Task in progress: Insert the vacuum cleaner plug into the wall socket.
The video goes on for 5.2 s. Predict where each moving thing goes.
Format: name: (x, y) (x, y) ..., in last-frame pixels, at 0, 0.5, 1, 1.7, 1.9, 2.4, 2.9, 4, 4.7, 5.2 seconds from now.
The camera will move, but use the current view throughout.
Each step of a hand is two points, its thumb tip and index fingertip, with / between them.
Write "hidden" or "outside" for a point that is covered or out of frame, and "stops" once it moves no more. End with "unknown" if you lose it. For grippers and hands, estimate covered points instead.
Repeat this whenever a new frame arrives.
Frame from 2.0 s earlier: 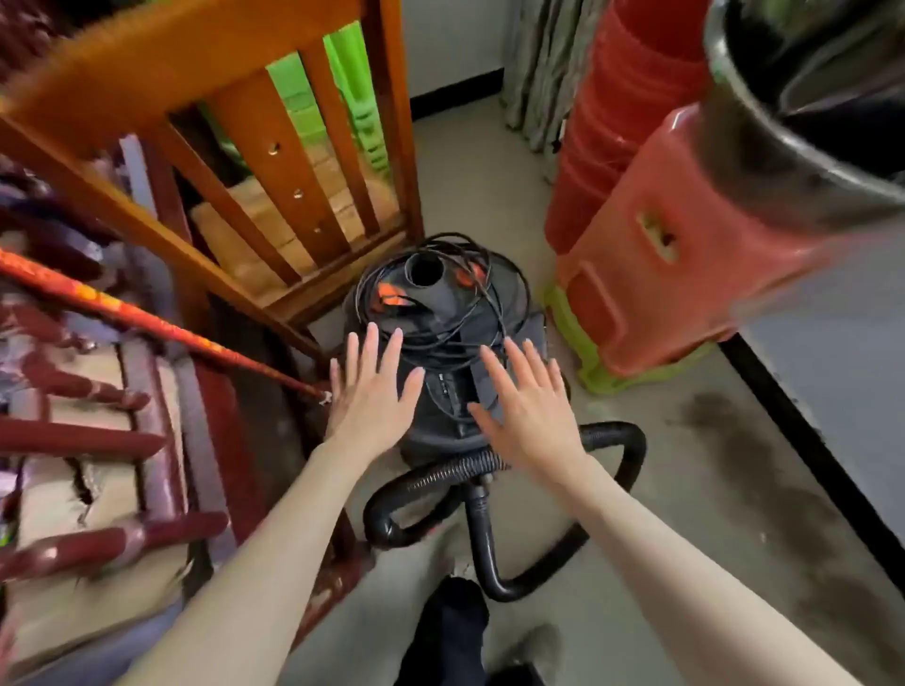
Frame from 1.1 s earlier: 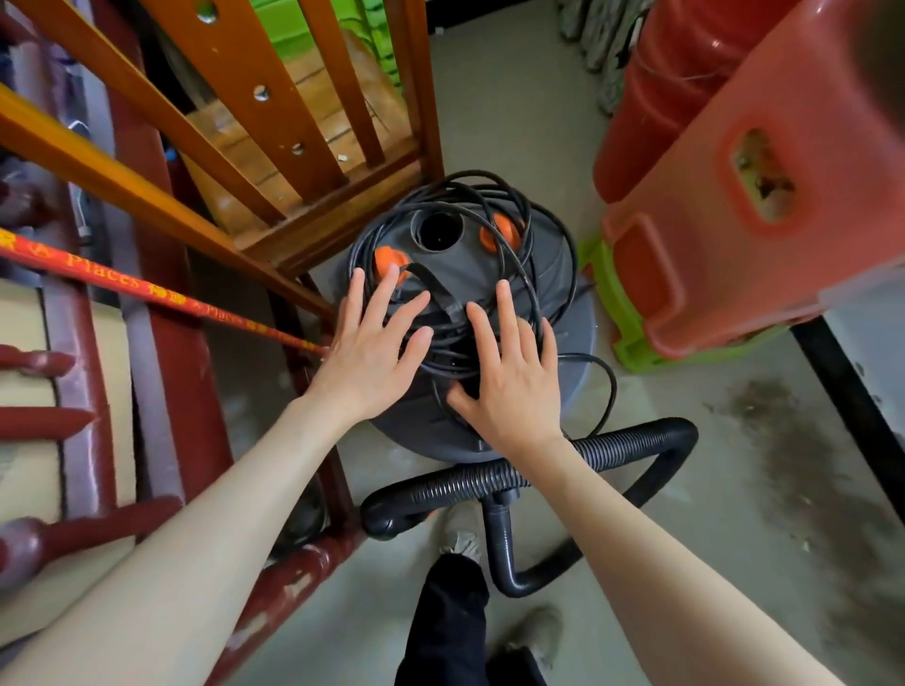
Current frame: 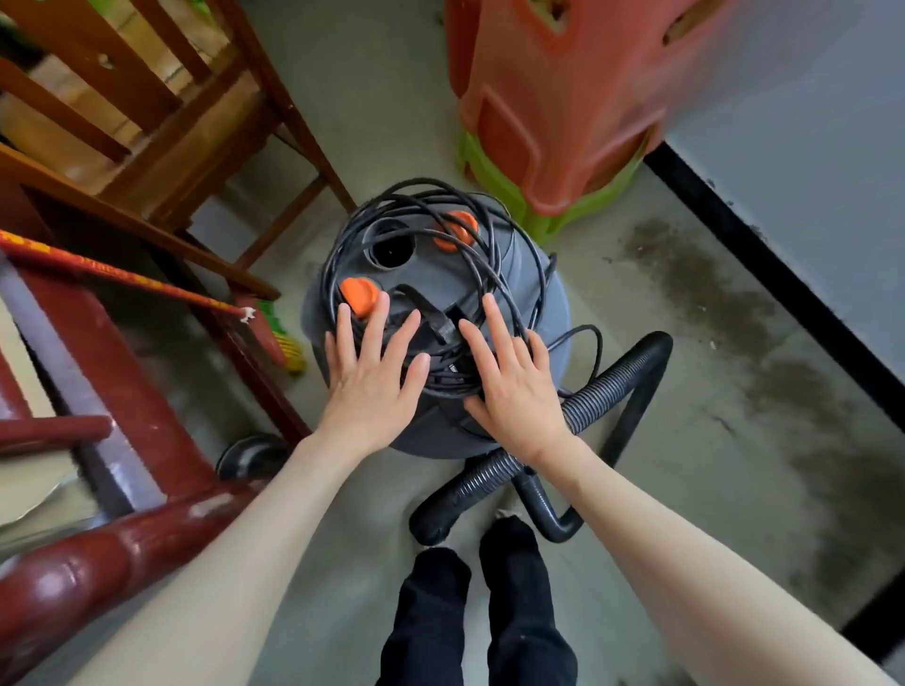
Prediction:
grey canister vacuum cleaner: (436, 322) (460, 381) (469, 420) (460, 519) (454, 549) (430, 586) (413, 587) (414, 603) stops
black power cord with plug: (436, 290) (436, 290) (436, 290) (436, 290) (436, 290) (436, 290) (436, 290) (438, 526) outside outside
left hand: (420, 356)/(412, 309) (446, 425)/(442, 371) (450, 471)/(448, 414) (420, 579)/(437, 512) (404, 609)/(427, 536) (367, 610)/(400, 557) (354, 602)/(392, 560) (352, 596)/(349, 581) outside unknown
right hand: (480, 402)/(474, 328) (496, 476)/(502, 398) (497, 515)/(506, 442) (463, 628)/(491, 552) (446, 660)/(475, 582) (399, 681)/(437, 619) (368, 672)/(422, 620) (478, 629)/outside unknown

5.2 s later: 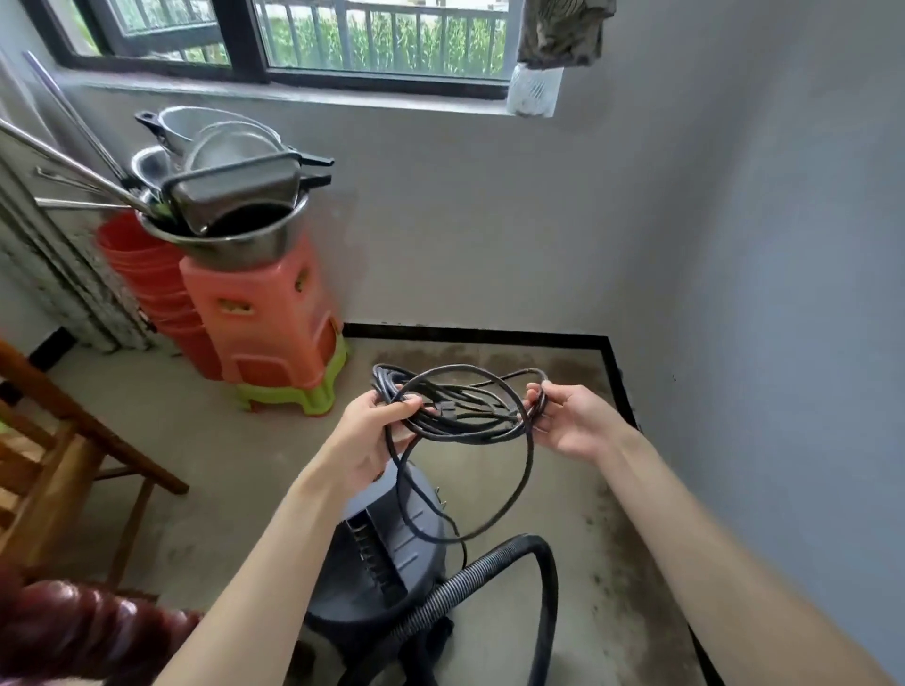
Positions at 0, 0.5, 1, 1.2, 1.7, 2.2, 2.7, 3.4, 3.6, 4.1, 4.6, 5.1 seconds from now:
black power cord with plug: (460, 413) (471, 384) (453, 410) (445, 412) (427, 414) (496, 410) (608, 397) (598, 320) (570, 308) (547, 344) (528, 396) (546, 398)
left hand: (418, 405)/(418, 397) (433, 401)/(434, 380) (422, 384)/(421, 378) (406, 374)/(413, 363) (411, 378)/(407, 366) (532, 375)/(518, 398) (616, 356)/(617, 366) (602, 291)/(612, 287) (580, 282)/(583, 285) (545, 327)/(546, 330) (520, 391)/(521, 396) (577, 355)/(580, 358)
right hand: (536, 388)/(528, 389) (542, 371)/(542, 369) (565, 350)/(546, 354) (586, 322)/(566, 324) (574, 376)/(572, 365) (717, 394)/(707, 385) (889, 376)/(885, 361) (758, 265)/(743, 263) (689, 257)/(681, 249) (624, 307)/(619, 299) (579, 360)/(575, 356) (573, 375)/(570, 371)

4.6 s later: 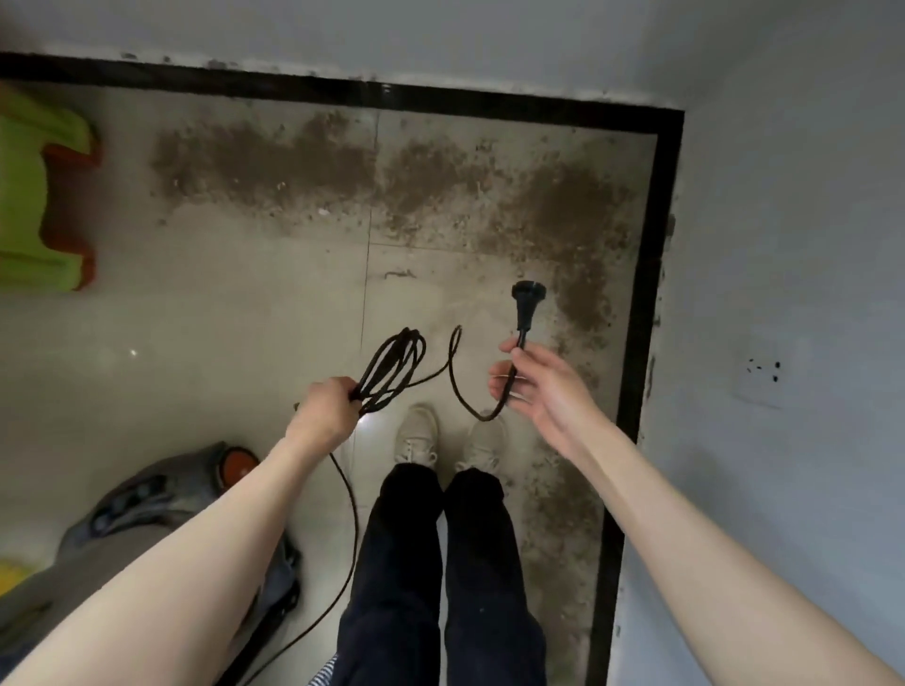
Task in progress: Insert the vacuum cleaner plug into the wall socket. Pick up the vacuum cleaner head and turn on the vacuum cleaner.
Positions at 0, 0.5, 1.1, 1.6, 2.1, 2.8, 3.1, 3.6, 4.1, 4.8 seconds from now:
black power cord with plug: (396, 371) (405, 421) (399, 364) (511, 334) (523, 337) (518, 331) (523, 333) (525, 337) (376, 404) (376, 404)
left hand: (351, 402)/(359, 401) (512, 328)/(521, 333) (626, 352)/(618, 334) (728, 368)/(725, 358) (738, 374)/(733, 361) (745, 374)/(730, 362) (748, 370)/(736, 356) (754, 367)/(742, 362) (664, 366)/(661, 293) unknown
right hand: (511, 353)/(498, 349) (488, 382)/(478, 376) (693, 397)/(693, 377) (772, 428)/(780, 375) (787, 430)/(791, 374) (814, 409)/(838, 336) (813, 408)/(835, 337) (819, 408)/(837, 338) (731, 405)/(777, 324) unknown

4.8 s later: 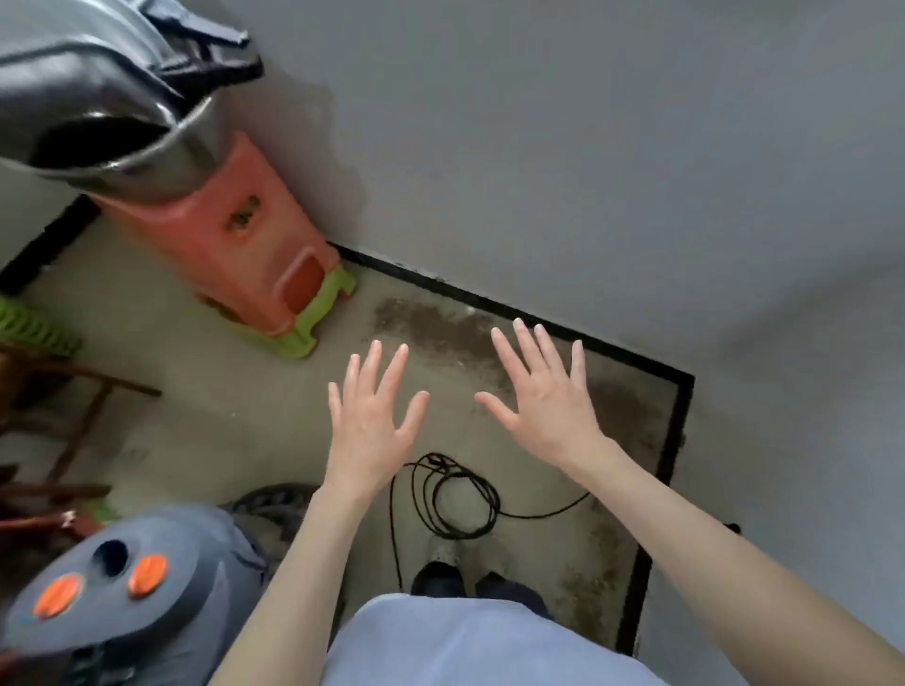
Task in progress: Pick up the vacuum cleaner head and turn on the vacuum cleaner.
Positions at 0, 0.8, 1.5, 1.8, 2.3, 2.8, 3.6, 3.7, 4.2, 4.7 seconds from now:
black vacuum hose with brush nozzle: hidden outside outside outside outside outside outside outside outside (113, 457)
left hand: (422, 393)/(401, 343) outside outside outside outside outside outside outside (23, 501)/outside (118, 550)/(143, 525)
right hand: (477, 388)/(497, 322) (140, 624)/(110, 572) (115, 669)/(87, 634) (118, 665)/(88, 632) outside outside outside outside outside (90, 435)/(113, 427)

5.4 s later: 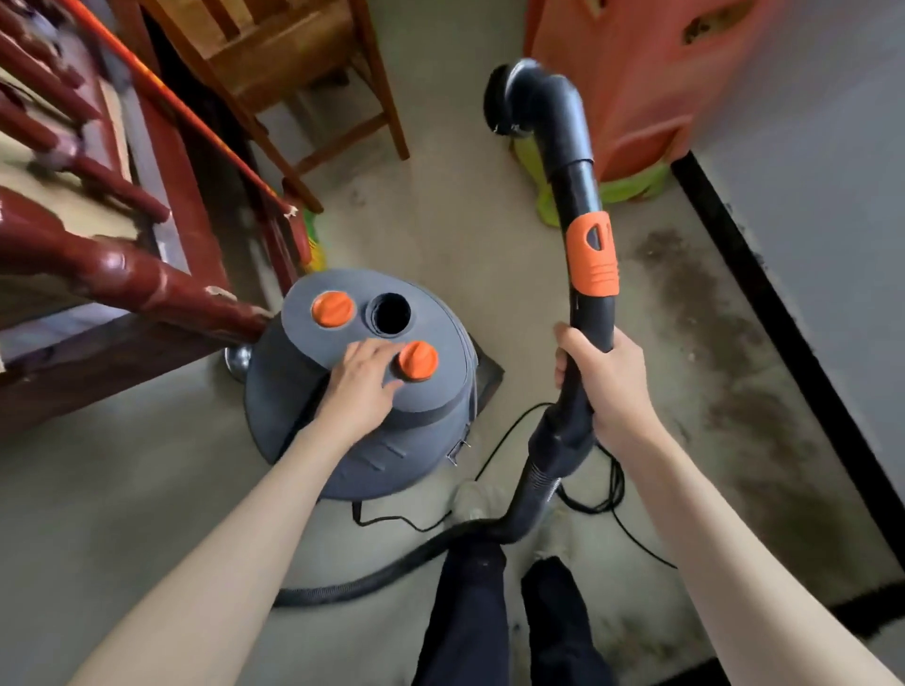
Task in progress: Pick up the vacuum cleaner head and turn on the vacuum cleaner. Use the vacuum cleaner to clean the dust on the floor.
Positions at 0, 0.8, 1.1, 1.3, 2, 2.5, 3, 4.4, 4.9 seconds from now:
black vacuum hose with brush nozzle: (587, 361) (567, 382) (629, 377) (729, 409) outside outside (888, 351) (602, 318) (593, 316)
left hand: (398, 378)/(399, 339) (415, 363)/(423, 344) (436, 365)/(435, 337) (522, 385)/(524, 359) outside outside outside (614, 270)/(621, 275) (609, 275)/(600, 276)
right hand: (555, 336)/(570, 347) (542, 351)/(554, 363) (603, 357)/(614, 368) (702, 384)/(711, 394) outside outside (837, 355)/(850, 347) (588, 329)/(592, 329) (585, 339)/(592, 331)

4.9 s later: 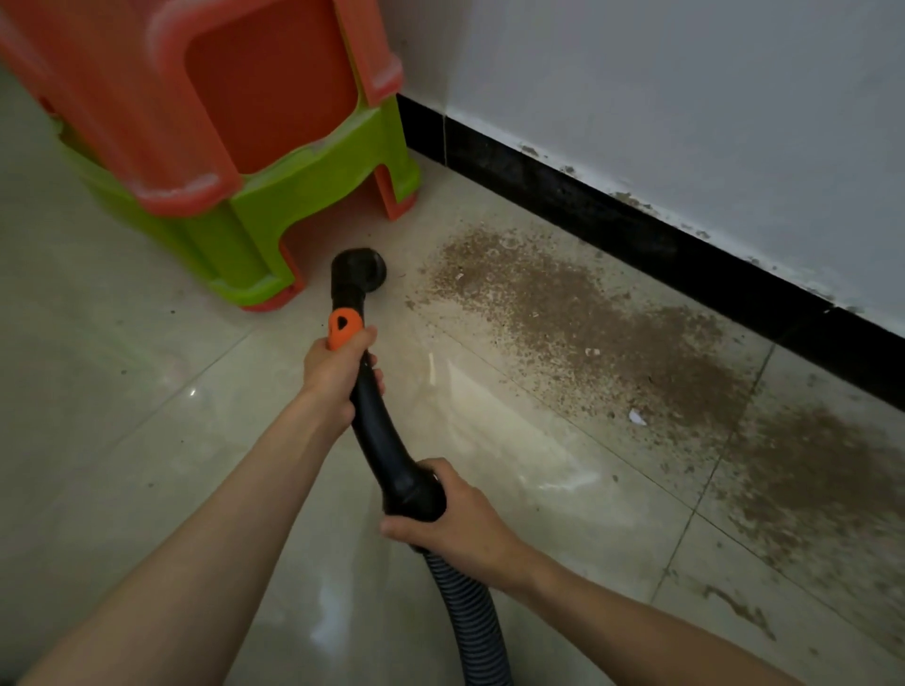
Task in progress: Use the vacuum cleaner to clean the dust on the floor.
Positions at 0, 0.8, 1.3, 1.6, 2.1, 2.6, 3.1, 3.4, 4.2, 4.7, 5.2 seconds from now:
black vacuum hose with brush nozzle: (382, 438) (369, 441) (367, 470) (374, 472) (441, 381) (476, 309) (544, 355) (587, 389) (381, 412) (365, 348) (384, 350)
left hand: (377, 331)/(365, 340) (349, 319)/(355, 341) (344, 355)/(359, 383) (349, 366)/(361, 393) (415, 291)/(410, 314) (457, 225)/(450, 252) (530, 271)/(515, 294) (572, 296)/(551, 316) (324, 315)/(327, 347) (305, 255)/(305, 284) (332, 261)/(313, 285)
right hand: (372, 523)/(400, 477) (377, 508)/(403, 500) (369, 507)/(402, 521) (386, 510)/(415, 528) (458, 401)/(470, 437) (491, 314)/(494, 357) (566, 375)/(565, 417) (612, 413)/(607, 454) (404, 438)/(427, 460) (376, 360)/(405, 382) (405, 362)/(423, 384)

